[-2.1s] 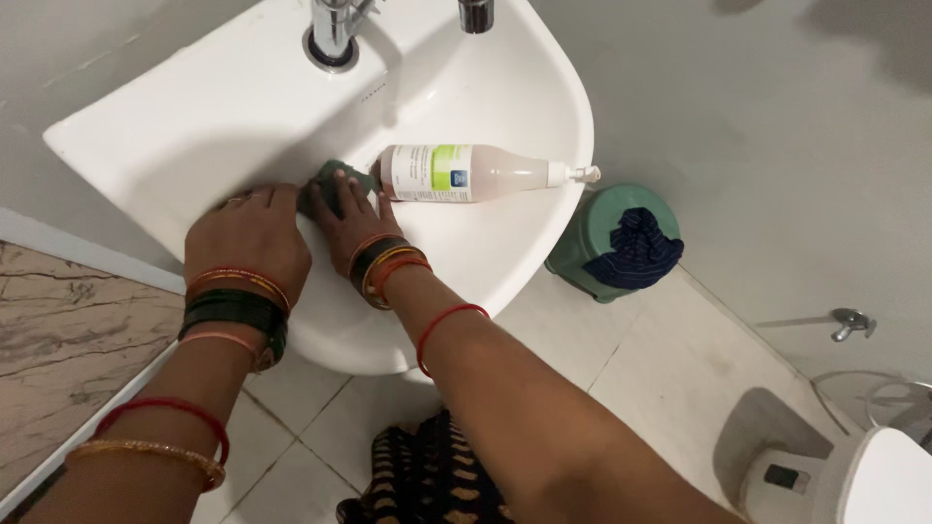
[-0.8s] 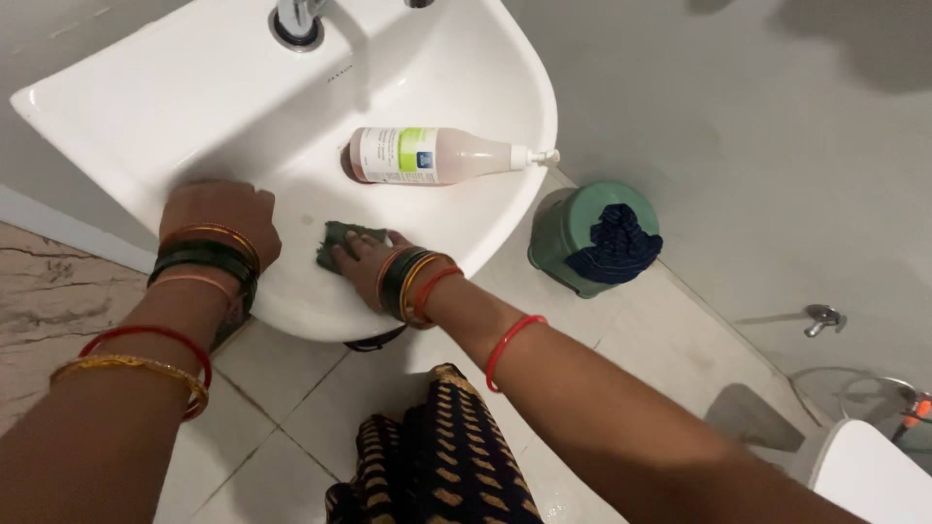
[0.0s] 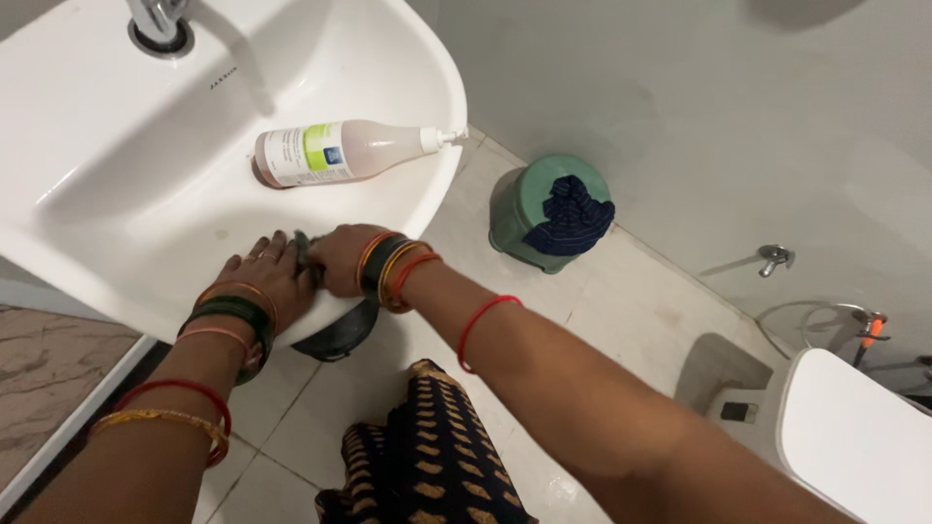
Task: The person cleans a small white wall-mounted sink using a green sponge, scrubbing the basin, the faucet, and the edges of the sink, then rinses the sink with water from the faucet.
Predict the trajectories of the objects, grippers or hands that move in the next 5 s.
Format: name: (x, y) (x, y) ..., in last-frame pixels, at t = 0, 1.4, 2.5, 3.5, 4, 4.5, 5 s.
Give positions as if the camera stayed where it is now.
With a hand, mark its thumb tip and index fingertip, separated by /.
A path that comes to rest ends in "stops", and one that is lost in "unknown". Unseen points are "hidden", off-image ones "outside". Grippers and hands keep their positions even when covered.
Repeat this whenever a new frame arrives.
green scouring sponge: (307, 256) (388, 77) (474, 87) (460, 65) (434, 26) outside outside
pump bottle with white and green label: (341, 151) (245, 220) (254, 233) stops
left hand: (311, 269)/(292, 240) (317, 201)/(314, 167) (382, 186)/(367, 155) (391, 175)/(378, 142) (393, 151)/(359, 86) (367, 134)/(323, 78) (355, 137)/(325, 75)
right hand: (328, 276)/(318, 273) (372, 169)/(354, 137) (398, 183)/(394, 152) (394, 146)/(385, 131) (370, 115)/(364, 107) (334, 73)/(323, 53) (327, 94)/(307, 64)

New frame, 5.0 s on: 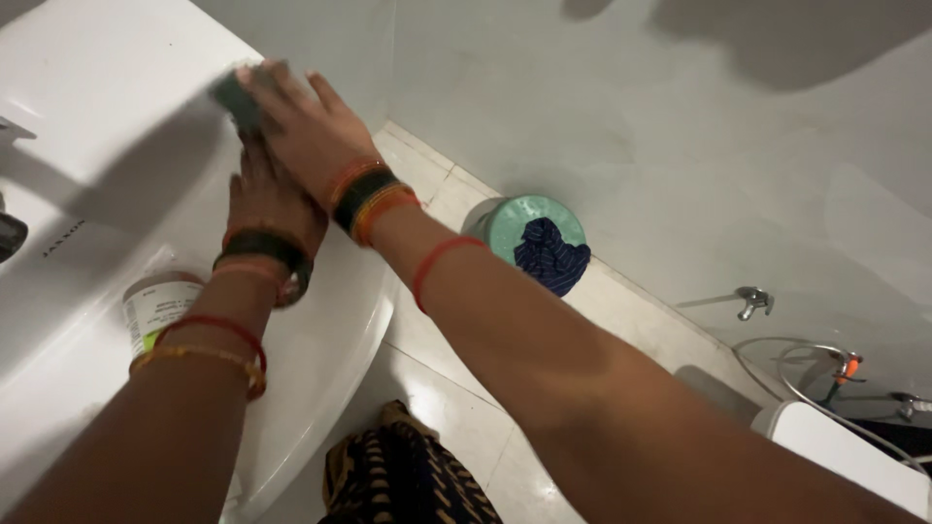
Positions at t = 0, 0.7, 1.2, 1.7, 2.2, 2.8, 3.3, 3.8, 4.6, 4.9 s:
green scouring sponge: (245, 95) (252, 236) (245, 279) stops
chrome faucet handle: (23, 77) (23, 77) (36, 113) outside (8, 88) stops
left hand: (320, 192)/(287, 125) (288, 308)/(271, 245) (64, 185)/(63, 182) (111, 183)/(143, 178) (148, 212)/(157, 197) outside (17, 251)/outside (162, 211)/(159, 193) (77, 112)/(110, 98) (188, 158)/(133, 87)
right hand: (289, 147)/(266, 113) (288, 266)/(280, 255) (51, 122)/(19, 89) (16, 60)/(35, 47) (198, 175)/(178, 177) outside (108, 264)/(12, 193) (226, 185)/(198, 180) (143, 105)/(123, 125) (152, 115)/(102, 83)

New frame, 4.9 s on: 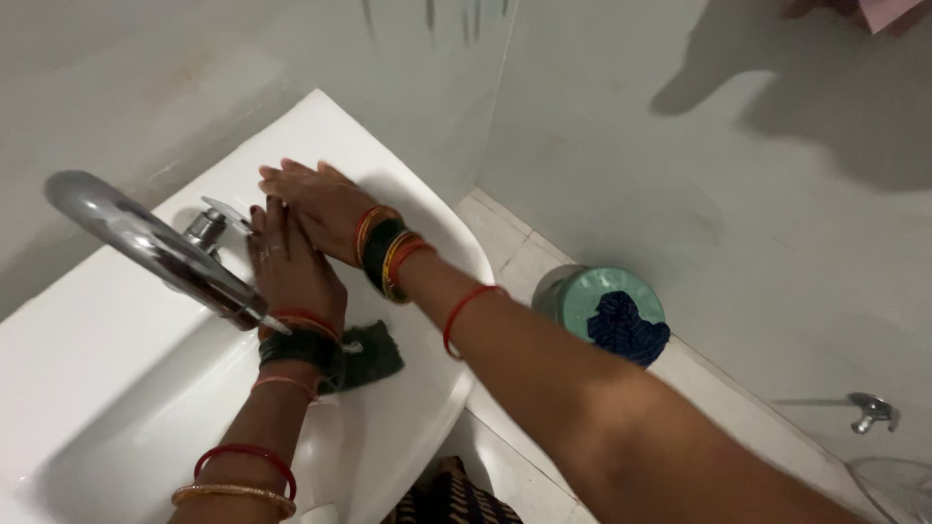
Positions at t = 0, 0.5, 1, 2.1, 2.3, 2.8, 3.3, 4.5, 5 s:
green scouring sponge: (363, 357) (363, 357) (363, 357) (363, 357) (363, 357) (363, 357) hidden hidden (316, 348)
pump bottle with white and green label: (326, 429) (326, 429) (326, 429) (326, 429) (326, 429) (326, 429) (326, 429) (338, 374) (353, 394)
chrome faucet handle: (223, 217) (223, 217) (223, 217) (223, 217) (230, 225) (215, 240) (289, 264) stops
left hand: (315, 242)/(284, 187) (359, 230)/(253, 172) (428, 298)/(398, 241) (289, 282)/(281, 267) (260, 264)/(267, 252) (255, 255)/(264, 249) (311, 279)/(315, 270) (289, 369)/(278, 356) (311, 329)/(294, 326)
right hand: (292, 206)/(260, 181) (259, 189)/(260, 134) (404, 267)/(393, 207) (267, 248)/(269, 233) (230, 220)/(244, 199) (232, 209)/(262, 195) (295, 234)/(311, 201) (340, 307)/(341, 282) (327, 338)/(306, 289)

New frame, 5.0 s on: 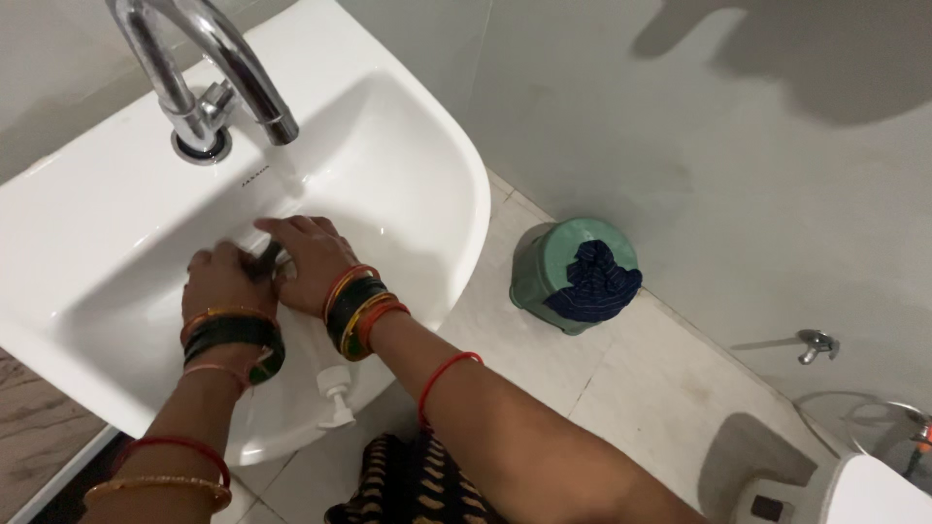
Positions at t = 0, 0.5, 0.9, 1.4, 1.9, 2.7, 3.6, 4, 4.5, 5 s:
green scouring sponge: (261, 261) (379, 306) (376, 279) (360, 302) (359, 317) (361, 169) (235, 95) (234, 96) (215, 53) (224, 69)
pump bottle with white and green label: (310, 323) (268, 356) stops
left hand: (267, 265)/(249, 263) (338, 326)/(339, 308) (345, 330)/(350, 288) (348, 339)/(336, 290) (345, 338)/(341, 293) (320, 209)/(329, 156) (275, 171)/(199, 69) (277, 161)/(196, 64) (287, 170)/(200, 68) (295, 171)/(201, 63)
right hand: (283, 273)/(260, 222) (380, 309)/(388, 288) (377, 313)/(381, 264) (357, 349)/(349, 303) (354, 355)/(341, 324) (391, 163)/(404, 161) (305, 199)/(254, 97) (309, 203)/(250, 104) (277, 167)/(220, 51) (273, 168)/(231, 69)

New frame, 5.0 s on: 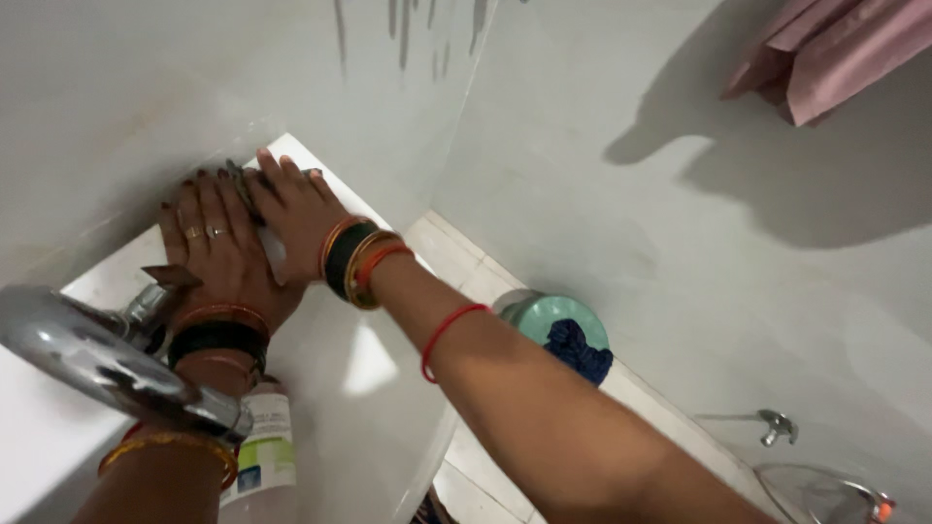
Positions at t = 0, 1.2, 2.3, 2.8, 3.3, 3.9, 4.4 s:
green scouring sponge: (250, 186) (266, 190) (249, 163) (275, 163) (336, 212) (356, 251) (267, 203)
left hand: (304, 271)/(223, 173) (305, 269)/(234, 179) (317, 263)/(247, 187) (307, 246)/(253, 185) (305, 246)/(279, 181) (294, 260)/(290, 183) (281, 304)/(247, 220)
right hand: (281, 267)/(249, 173) (279, 213)/(257, 188) (281, 173)/(257, 148) (314, 186)/(277, 132) (383, 256)/(339, 195) (396, 308)/(356, 243) (316, 260)/(256, 203)

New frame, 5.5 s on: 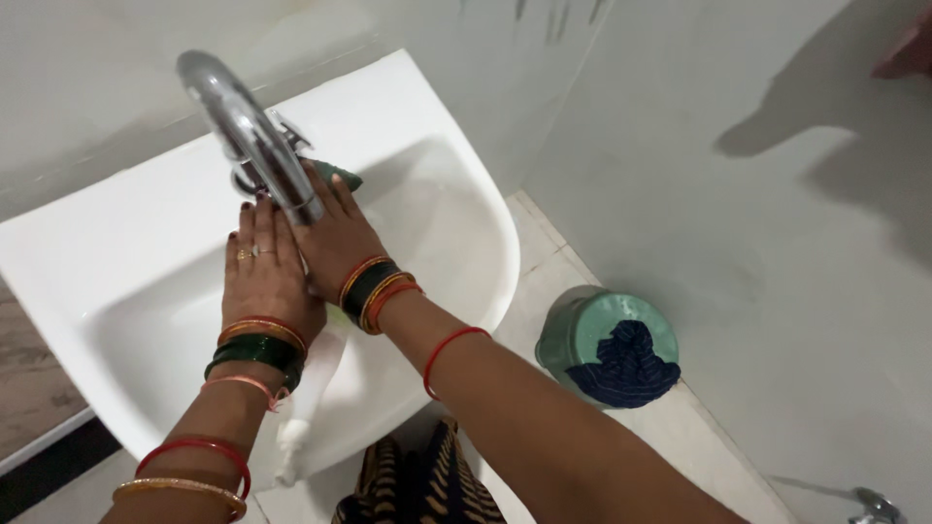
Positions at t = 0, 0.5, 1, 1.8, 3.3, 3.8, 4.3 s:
green scouring sponge: (333, 179) (223, 211) (169, 188) (178, 189) (151, 206) (188, 187) (191, 157)
left hand: (313, 281)/(274, 200) (212, 271)/(176, 203) (245, 295)/(182, 199) (250, 311)/(191, 203) (262, 317)/(154, 212) (244, 316)/(200, 204) (247, 288)/(202, 179)
right hand: (305, 262)/(283, 191) (229, 281)/(194, 225) (203, 236)/(193, 187) (251, 293)/(216, 205) (235, 296)/(173, 208) (235, 286)/(215, 205) (213, 273)/(207, 205)

